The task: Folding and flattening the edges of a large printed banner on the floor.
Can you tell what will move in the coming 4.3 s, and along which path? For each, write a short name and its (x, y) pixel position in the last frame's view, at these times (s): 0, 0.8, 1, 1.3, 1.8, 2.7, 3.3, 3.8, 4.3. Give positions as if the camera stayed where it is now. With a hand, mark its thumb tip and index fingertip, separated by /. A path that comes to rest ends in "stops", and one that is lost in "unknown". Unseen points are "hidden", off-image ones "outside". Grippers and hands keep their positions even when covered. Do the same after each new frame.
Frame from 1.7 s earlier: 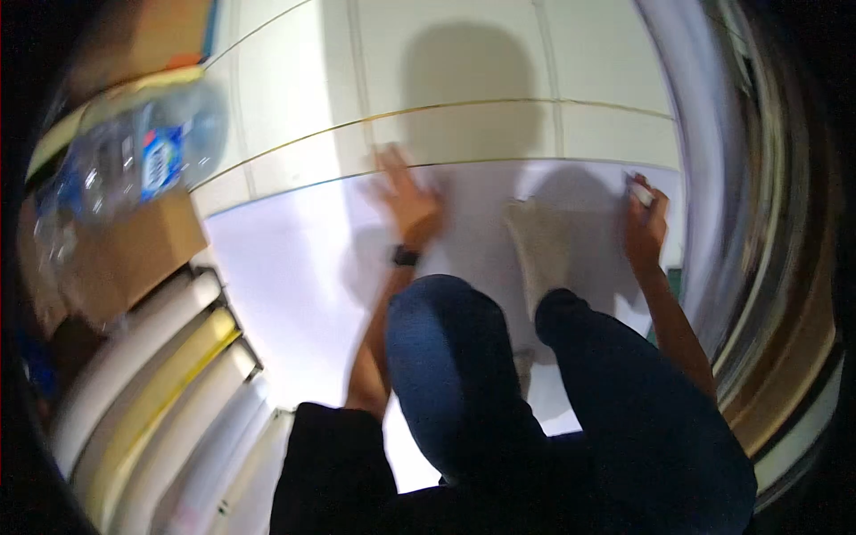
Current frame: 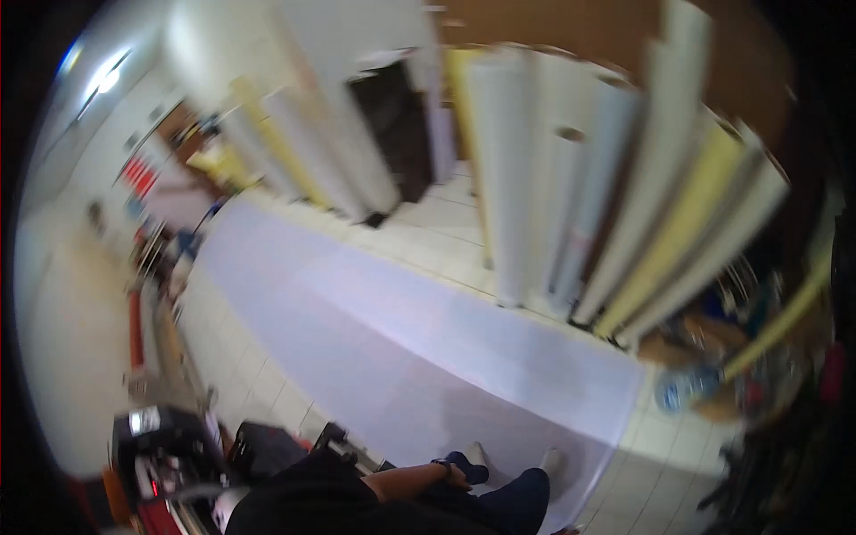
small white glue bottle: hidden (377, 256) (314, 226) (286, 224) (269, 197) (242, 172) (217, 187) (211, 235) (207, 256)
left hand: (470, 495)/(467, 486) (325, 441)/(333, 454) (326, 437)/(335, 445) (268, 321)/(271, 332) (235, 270)/(236, 282) (221, 205)/(223, 208) (242, 227)/(245, 232) (228, 249)/(226, 255) unknown
right hand: (580, 519)/(589, 519) (397, 266)/(402, 257) (334, 232)/(339, 229) (305, 230)/(308, 226) (282, 204)/(285, 201) (252, 175)/(254, 173) (227, 188)/(227, 187) (216, 237)/(216, 238) (208, 258)/(209, 258)

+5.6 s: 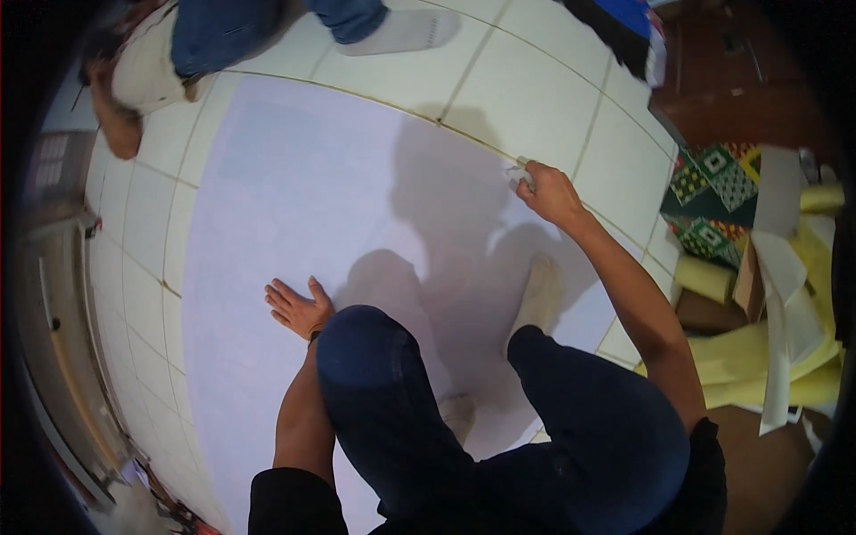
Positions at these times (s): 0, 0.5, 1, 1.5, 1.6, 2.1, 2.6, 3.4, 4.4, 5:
large white banner: (361, 261) (361, 261) (361, 261) (361, 261) (361, 261) (421, 296) (403, 300) (379, 293) (329, 306) (332, 301)
small white glue bottle: (519, 175) (632, 257) (658, 258) (655, 230) stops
left hand: (310, 280)/(271, 282) (296, 276)/(260, 280) (290, 278)/(255, 280) unknown
right hand: (523, 183)/(532, 181) (621, 261)/(624, 258) (641, 261)/(643, 260) (636, 230)/(645, 225) (635, 237)/(643, 232) (632, 249)/(628, 257) (627, 281)/(626, 275) (615, 296)/(618, 287) unknown

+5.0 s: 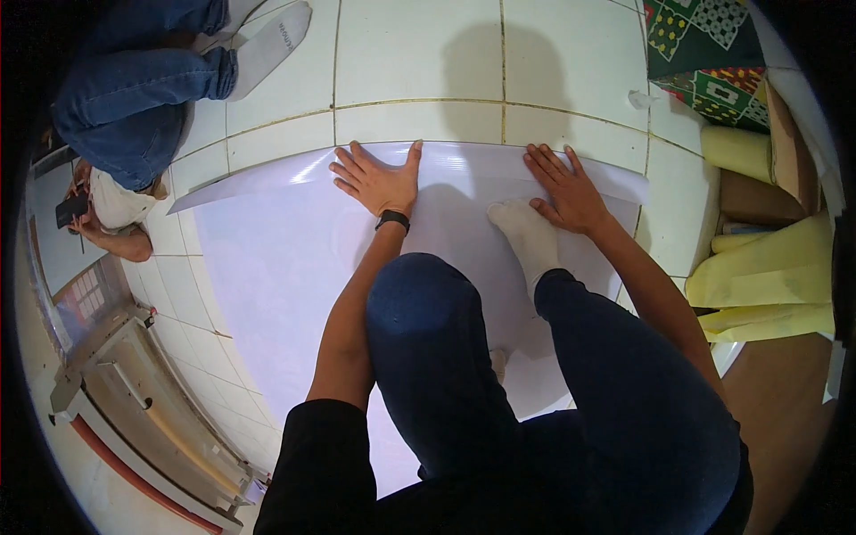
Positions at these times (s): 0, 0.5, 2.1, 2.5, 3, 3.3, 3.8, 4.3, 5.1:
large white banner: (361, 288) (360, 279) (430, 250) (425, 255) (338, 308) (339, 322) (331, 324) (319, 326) (310, 323)
small white glue bottle: (639, 100) (639, 100) (601, 157) (650, 168) (451, 146) (328, 153) (223, 170) (186, 180) (368, 185)
left hand: (418, 146)/(349, 144) (417, 148)/(349, 142) (388, 145)/(334, 148) (278, 183)/(272, 201) (286, 179)/(289, 188) (289, 175)/(292, 183) (298, 174)/(280, 174) (301, 175)/(287, 173) (273, 171)/(260, 170)
right hand: (533, 200)/(529, 156) (559, 204)/(563, 161) (577, 160)/(585, 156) (635, 171)/(642, 171) (494, 150)/(473, 142) (377, 145)/(362, 143) (244, 166)/(237, 160) (196, 177)/(197, 169) (413, 181)/(394, 175)

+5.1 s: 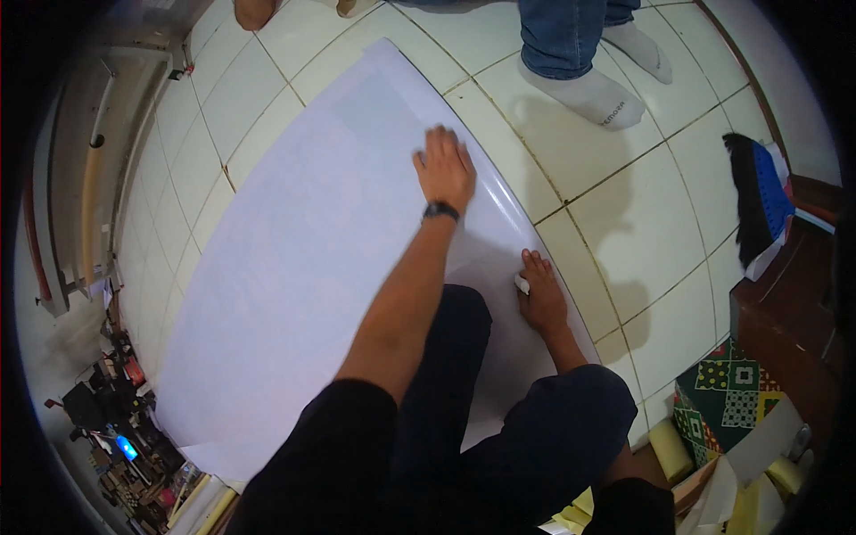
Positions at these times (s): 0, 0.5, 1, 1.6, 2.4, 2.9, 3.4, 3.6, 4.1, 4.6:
large white banner: (328, 274) (372, 268) (370, 274) (453, 325) (397, 295) (398, 308) (402, 310) (398, 314) (410, 310) (481, 368)
small white glue bottle: (522, 284) (513, 294) (501, 283) (523, 295) (588, 418) (591, 421) (595, 422) (596, 425) (595, 437) (589, 422)
left hand: (457, 146)/(446, 127) (411, 52)/(383, 38) (405, 46)/(365, 33) (507, 163)/(456, 140) (435, 68)/(392, 58) (415, 48)/(366, 32) (392, 34)/(351, 18) (405, 43)/(361, 25) (493, 239)/(484, 200) (519, 273)/(536, 240)
right hand: (522, 286)/(521, 272) (517, 290)/(517, 281) (507, 284)/(512, 270) (526, 308)/(534, 288) (585, 407)/(600, 399) (586, 412)/(601, 406) (590, 410)/(605, 409) (594, 417)/(610, 414) (591, 428)/(594, 425) (589, 418)/(600, 413)

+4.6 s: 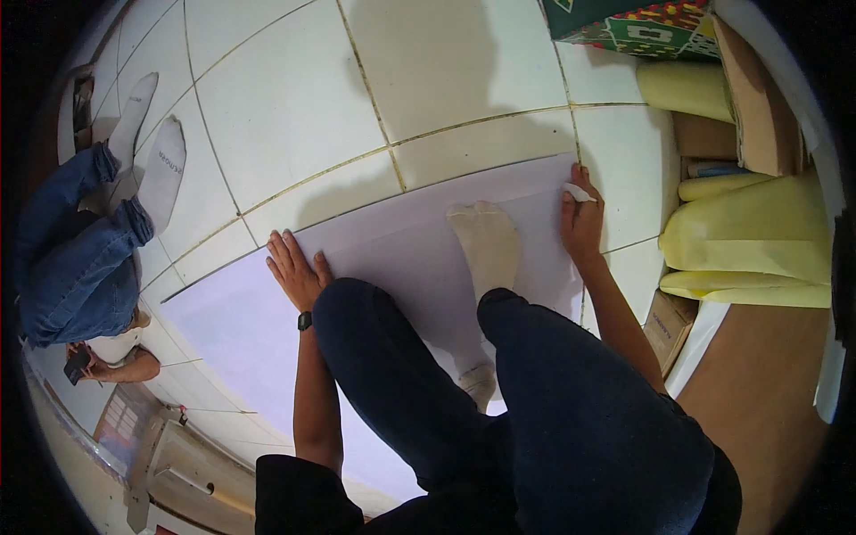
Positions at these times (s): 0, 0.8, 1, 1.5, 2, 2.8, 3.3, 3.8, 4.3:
large white banner: (421, 308) (325, 397) (315, 401) (297, 404) (298, 403) (303, 398) (284, 400) (289, 392) (300, 390)
small white glue bottle: (578, 194) (579, 182) (580, 180) (433, 190) (184, 318) (185, 291) (233, 282) (245, 270) (250, 272)
left hand: (319, 250)/(285, 232) (319, 242)/(278, 227) (286, 253)/(255, 260) (223, 273)/(210, 286) (233, 263)/(215, 274) (227, 275)/(214, 283) (232, 285)/(219, 290) (230, 270)/(214, 267) (188, 271)/(177, 281)
right hand: (570, 193)/(574, 171) (568, 183)/(571, 161) (572, 183)/(576, 160) (425, 200)/(419, 179) (188, 316)/(181, 313) (185, 292)/(183, 285) (233, 282)/(229, 274) (250, 273)/(232, 269) (253, 273)/(234, 268)

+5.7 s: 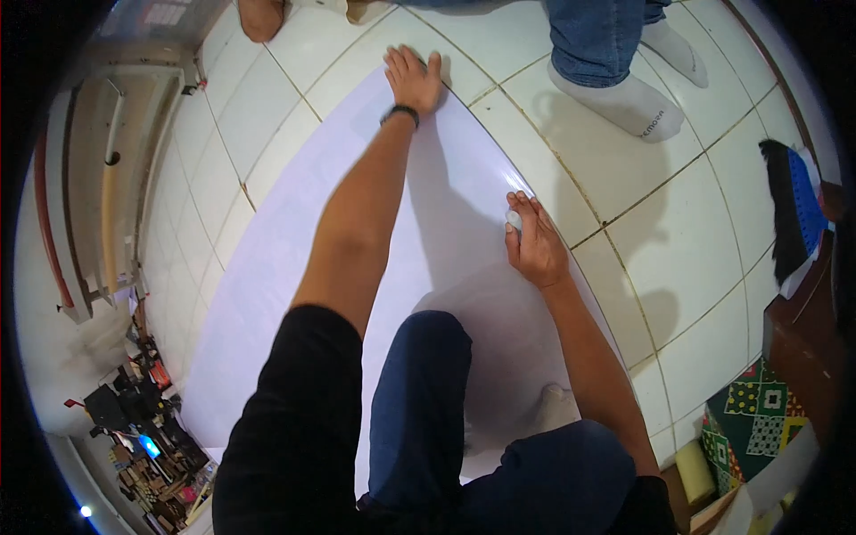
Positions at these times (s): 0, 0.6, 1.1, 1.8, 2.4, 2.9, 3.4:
large white banner: (374, 281) (456, 311) (432, 318) (457, 320) (451, 318) (368, 284) (368, 284)
small white glue bottle: (514, 221) (599, 355) (627, 430) (626, 433) (628, 430) (624, 445) (621, 446)
left hand: (443, 58)/(406, 46) (493, 136)/(454, 104) (441, 75)/(406, 64) (434, 54)/(388, 44) (423, 43)/(378, 40) (479, 191)/(463, 158) (393, 77)/(391, 58)
right hand: (513, 223)/(515, 196) (592, 355)/(608, 338) (624, 424)/(639, 417) (624, 426)/(640, 418) (625, 426)/(640, 418) (620, 443)/(626, 437) (615, 445)/(624, 444)

